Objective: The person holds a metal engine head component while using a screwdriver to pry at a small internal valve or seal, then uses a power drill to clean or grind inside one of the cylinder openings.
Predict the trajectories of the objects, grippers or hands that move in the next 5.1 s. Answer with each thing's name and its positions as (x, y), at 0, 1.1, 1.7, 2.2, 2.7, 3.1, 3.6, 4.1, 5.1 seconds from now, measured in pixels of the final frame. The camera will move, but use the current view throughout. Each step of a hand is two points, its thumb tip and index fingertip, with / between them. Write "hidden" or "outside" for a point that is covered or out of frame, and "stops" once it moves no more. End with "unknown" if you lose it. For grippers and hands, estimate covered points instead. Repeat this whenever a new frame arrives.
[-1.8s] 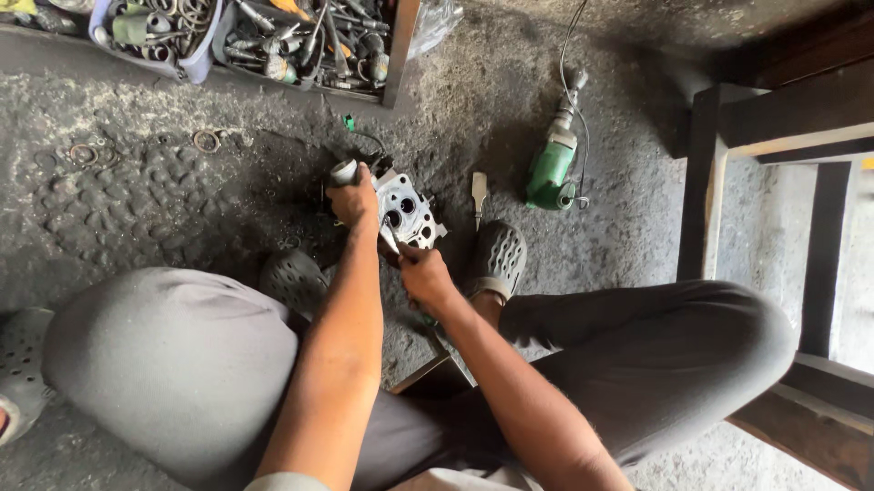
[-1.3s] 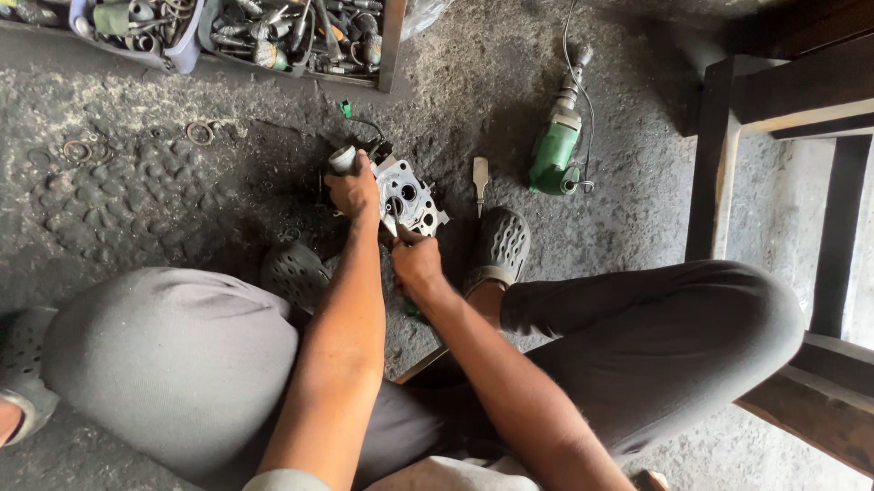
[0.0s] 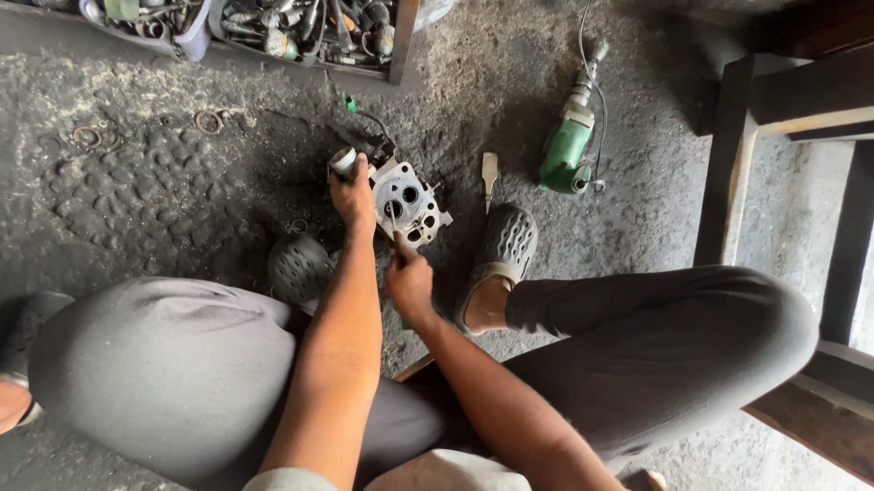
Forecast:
green-handled screwdriver: (397, 245) (420, 237) (394, 256) (434, 238) (446, 220) (414, 234) (416, 263) (423, 278) (425, 269)
left hand: (359, 156)/(347, 160) (356, 153)/(348, 159) (356, 153)/(346, 157) (356, 155)/(344, 160) (355, 155)/(345, 158) (356, 154)/(340, 158) (365, 163)/(357, 160) (391, 160)/(365, 171) (362, 167)/(347, 186)
right hand: (395, 256)/(397, 235) (420, 244)/(420, 230) (376, 249)/(395, 238) (412, 222)/(424, 224) (412, 211)/(420, 207) (408, 220)/(419, 236) (419, 230)/(421, 250) (418, 245)/(412, 263) (415, 245)/(410, 235)

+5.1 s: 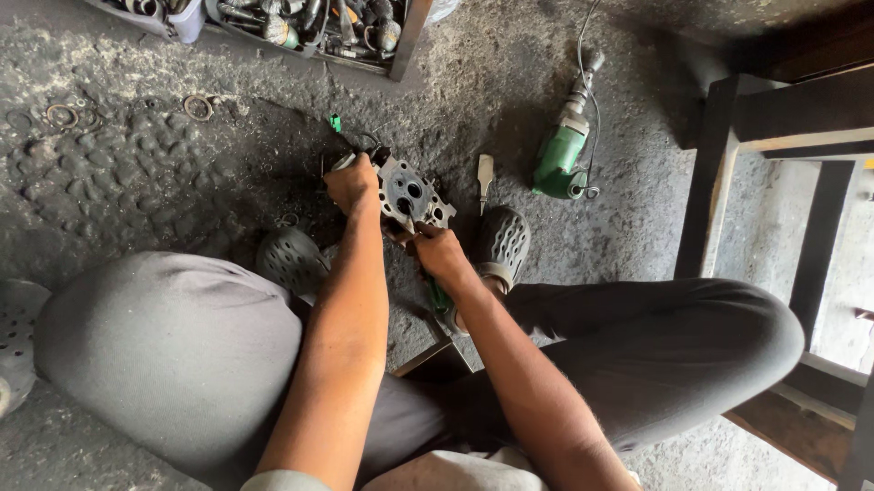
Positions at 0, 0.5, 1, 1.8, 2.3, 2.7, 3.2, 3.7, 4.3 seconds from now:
metal engine cylinder head: (408, 196) (408, 197) (406, 197) (406, 196) (405, 195) (403, 195) (437, 194) (428, 203) (428, 204)
green-handled screwdriver: (425, 259) (421, 260) (432, 258) (428, 260) (433, 229) (453, 235) (480, 215) (428, 252) (431, 255)
left hand: (363, 155)/(347, 174) (362, 155)/(343, 171) (358, 156)/(342, 166) (358, 155)/(341, 169) (358, 153)/(341, 166) (356, 154)/(346, 162) (442, 153)/(424, 137) (435, 171)/(420, 156) (437, 167)/(421, 153)
right hand: (416, 235)/(410, 225) (419, 238)/(419, 230) (423, 231)/(418, 227) (419, 232)/(418, 220) (425, 224)/(418, 209) (444, 206)/(446, 196) (470, 216)/(468, 203) (426, 251)/(427, 247) (427, 258)/(423, 247)

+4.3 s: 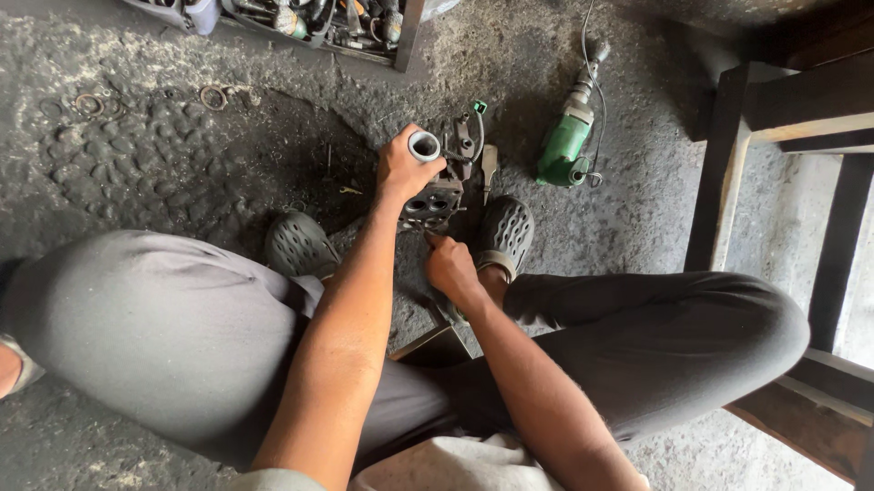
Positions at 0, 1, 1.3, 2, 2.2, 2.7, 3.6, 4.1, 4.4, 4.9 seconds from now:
metal engine cylinder head: (433, 195) (420, 178) (421, 178) (424, 179) (426, 177) (425, 177) (420, 179) (420, 178) (417, 175) (414, 172)
green-handled screwdriver: (436, 247) (437, 234) (433, 254) (435, 255) (438, 247) (435, 231) (433, 225) (440, 224) (453, 228) (397, 244)
left hand: (442, 158)/(427, 143) (406, 139)/(385, 136) (411, 141)/(384, 137) (413, 141)/(389, 139) (417, 141)/(393, 132) (418, 139)/(396, 132) (419, 137)/(403, 124) (417, 130)/(400, 121) (411, 128)/(398, 118) (408, 123)/(393, 110)
right hand: (432, 250)/(428, 239) (431, 232)/(424, 216) (423, 228)/(423, 218) (427, 223)/(425, 211) (420, 219)/(416, 221) (436, 234)/(430, 205) (433, 225)/(431, 218) (428, 215)/(425, 211) (434, 220)/(423, 207) (400, 218)/(398, 207)

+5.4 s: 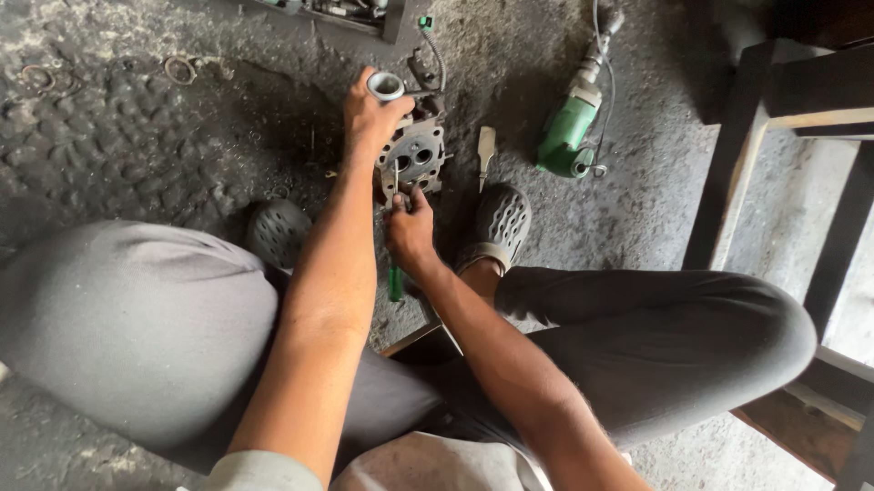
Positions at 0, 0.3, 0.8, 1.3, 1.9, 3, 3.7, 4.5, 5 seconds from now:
metal engine cylinder head: (412, 154) (410, 155) (415, 155) (413, 151) (415, 156) (420, 151) (421, 153) (421, 149) (402, 137)
green-handled screwdriver: (396, 230) (427, 228) (408, 234) (401, 229) (424, 203) (436, 228) (451, 190) (449, 186) (451, 207)
left hand: (406, 98)/(391, 90) (408, 103)/(390, 91) (415, 101)/(392, 89) (413, 103)/(392, 92) (414, 107)/(393, 94) (416, 102)/(397, 90) (416, 101)/(398, 91) (420, 98)/(400, 84) (374, 69)/(345, 72)
right hand: (395, 198)/(393, 189) (432, 203)/(429, 205) (406, 194)/(395, 202) (399, 189)/(394, 193) (419, 203)/(421, 198) (433, 187)/(426, 194) (444, 184)/(442, 172) (438, 174)/(441, 169) (443, 168)/(447, 175)

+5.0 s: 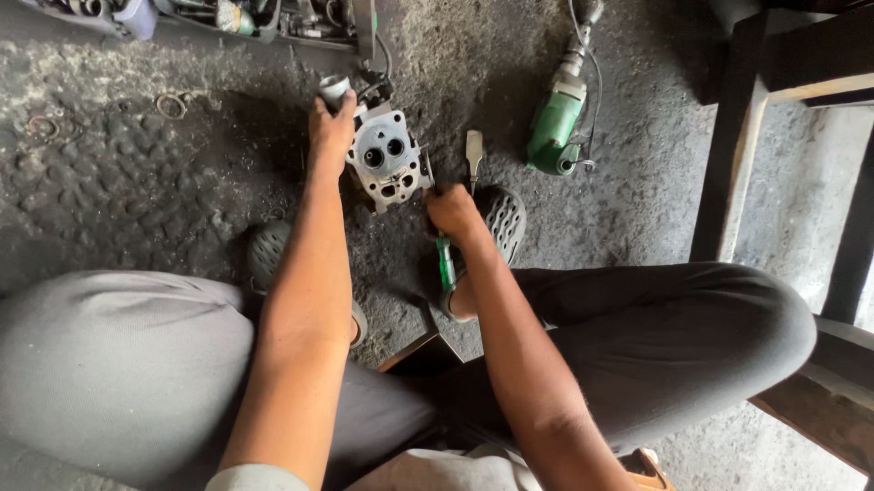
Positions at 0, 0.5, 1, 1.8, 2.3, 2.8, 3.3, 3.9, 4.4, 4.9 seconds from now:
metal engine cylinder head: (385, 155) (389, 142) (383, 146) (375, 143) (376, 145) (375, 148) (376, 144) (373, 142) (383, 153) (381, 152)
green-handled screwdriver: (438, 222) (432, 196) (433, 182) (417, 114) (413, 86) (404, 77) (432, 100) (416, 200) (438, 201) (496, 96)
left hand: (350, 93)/(324, 97) (351, 123)/(324, 124) (412, 189)/(355, 170) (404, 179)/(337, 169) (405, 180)/(338, 170) (403, 182)/(339, 172) (403, 182)/(338, 168) (405, 182)/(350, 171) (393, 207)/(368, 185) (331, 107)/(310, 113)
right hand: (426, 184)/(432, 190) (421, 192)/(424, 188) (427, 186)/(433, 179) (427, 141)/(439, 127) (432, 96)/(452, 85) (413, 85)/(433, 57) (443, 109)/(464, 98) (421, 215)/(435, 227) (422, 220)/(430, 225) (457, 192)/(473, 177)

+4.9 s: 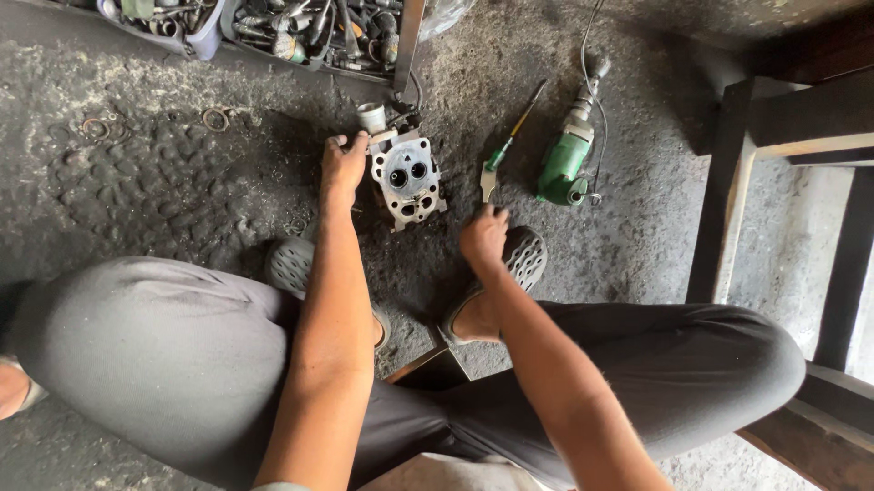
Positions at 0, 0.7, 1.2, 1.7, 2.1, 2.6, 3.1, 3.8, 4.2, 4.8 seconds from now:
metal engine cylinder head: (406, 177) (431, 202) (440, 218) (415, 176) (409, 173) (412, 178) (429, 172) (428, 176) (438, 179) (435, 158)
green power drill: (569, 149) (569, 149) (569, 149) (569, 149) (569, 149) (569, 149) (569, 149) (569, 149) (581, 146) (519, 242)
left hand: (364, 134)/(343, 138) (432, 182)/(396, 155) (450, 231)/(411, 215) (414, 219)/(386, 208) (410, 228)/(373, 213) (416, 236)/(381, 223) (438, 201)/(408, 201) (404, 125)/(394, 128) (417, 186)/(411, 191) (478, 153)/(486, 145)
right hand: (474, 218)/(489, 205) (492, 153)/(486, 161) (441, 163)/(442, 187) (435, 207)/(436, 197) (445, 233)/(443, 218) (443, 237)/(439, 221) (456, 162)/(466, 174) (514, 205)/(515, 193) (565, 193)/(567, 150) (580, 288)/(558, 242)

